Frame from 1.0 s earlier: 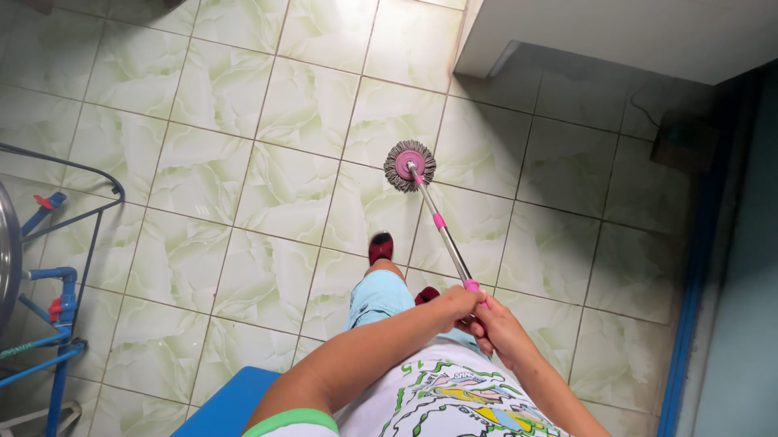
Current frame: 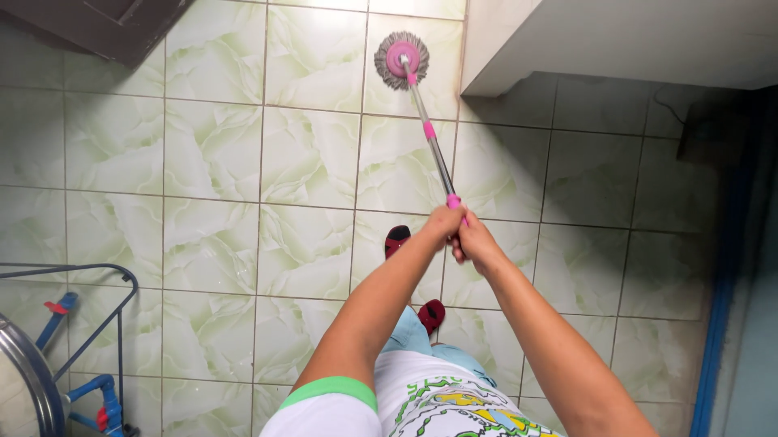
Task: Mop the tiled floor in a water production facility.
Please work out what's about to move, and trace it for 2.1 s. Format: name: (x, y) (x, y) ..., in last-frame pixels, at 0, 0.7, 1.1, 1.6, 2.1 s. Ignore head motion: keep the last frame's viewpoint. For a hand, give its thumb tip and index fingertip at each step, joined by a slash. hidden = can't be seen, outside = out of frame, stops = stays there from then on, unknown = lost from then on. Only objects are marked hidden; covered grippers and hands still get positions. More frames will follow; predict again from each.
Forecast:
pink spin mop: (429, 130) (461, 287) (450, 181) (445, 199) (437, 299)
left hand: (464, 205)/(464, 222) (504, 382)/(506, 392) (467, 265)/(467, 277) (455, 286)/(453, 300) (438, 383)/(431, 400)
right hand: (458, 213)/(449, 220) (494, 398)/(484, 384) (458, 275)/(450, 270) (449, 302)/(438, 295) (426, 406)/(414, 396)

